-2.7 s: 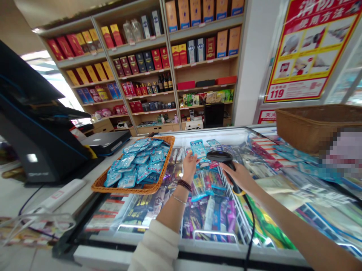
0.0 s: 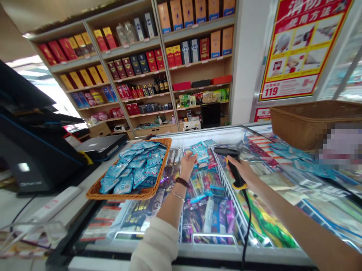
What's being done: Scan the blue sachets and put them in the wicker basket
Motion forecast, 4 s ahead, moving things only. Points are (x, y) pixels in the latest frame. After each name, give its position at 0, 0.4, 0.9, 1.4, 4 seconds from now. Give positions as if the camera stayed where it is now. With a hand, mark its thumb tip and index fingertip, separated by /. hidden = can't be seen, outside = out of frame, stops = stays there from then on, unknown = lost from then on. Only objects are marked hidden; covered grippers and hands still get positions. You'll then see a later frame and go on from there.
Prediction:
black and yellow barcode scanner: (231, 158) (222, 162) (220, 163) (224, 164) (234, 156)
right hand: (225, 156)/(227, 163) (216, 164)/(223, 172) (215, 166)/(223, 176) (218, 165)/(224, 176) (227, 156)/(230, 162)

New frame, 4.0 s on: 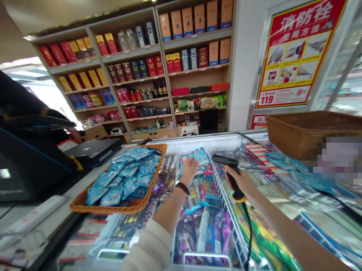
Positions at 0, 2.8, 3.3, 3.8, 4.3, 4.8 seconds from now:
black and yellow barcode scanner: (230, 166) (239, 162) (300, 165) (293, 165) (254, 169) (217, 164)
bunch of blue sachets: (293, 167) (293, 167) (317, 171) (260, 155) (214, 163) (199, 168)
right hand: (223, 166)/(226, 172) (232, 160)/(233, 166) (299, 158)/(286, 169) (289, 161)/(284, 167) (250, 166)/(248, 171) (212, 162)/(214, 168)

